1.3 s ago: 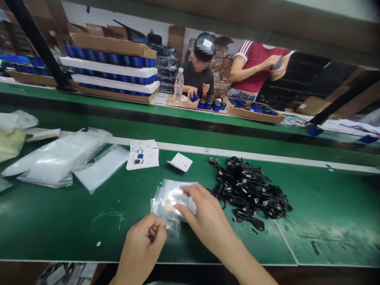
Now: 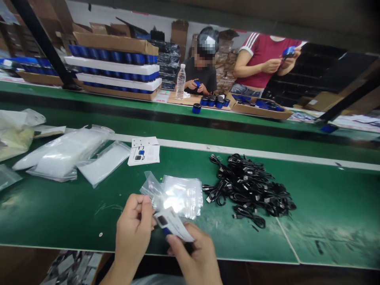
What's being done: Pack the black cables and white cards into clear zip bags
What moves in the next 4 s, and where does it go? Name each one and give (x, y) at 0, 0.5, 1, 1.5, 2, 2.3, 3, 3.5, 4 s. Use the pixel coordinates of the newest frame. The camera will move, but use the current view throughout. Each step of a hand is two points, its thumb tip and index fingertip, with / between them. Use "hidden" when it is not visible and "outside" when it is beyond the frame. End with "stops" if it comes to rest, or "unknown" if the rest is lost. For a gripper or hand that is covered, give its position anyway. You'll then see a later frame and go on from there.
small clear zip bag: (152, 191) (161, 191) (168, 209) (166, 201) (166, 202) (164, 202) (174, 214) (177, 216) (179, 236)
folded white card: (172, 225) (178, 222) (174, 213) (169, 202) (169, 202) (167, 201) (175, 214) (178, 215) (179, 236)
coiled black cable: (249, 215) (249, 215) (249, 215) (244, 215) (193, 219) (196, 228) (182, 222) (180, 217) (177, 237)
left hand: (149, 199)/(150, 208) (170, 219)/(173, 225) (179, 237)/(181, 241) (183, 218)/(180, 230) (179, 213)/(180, 224) (179, 216)/(181, 219) (178, 229)/(184, 231) (177, 231)/(184, 237) (185, 246)/(183, 217)
right hand: (168, 238)/(167, 249) (182, 226)/(177, 235) (180, 222)/(178, 217) (257, 224)/(244, 212) (196, 226)/(199, 225) (196, 231)/(195, 235) (189, 234)/(192, 240) (189, 227)/(184, 231) (186, 235)/(191, 234)

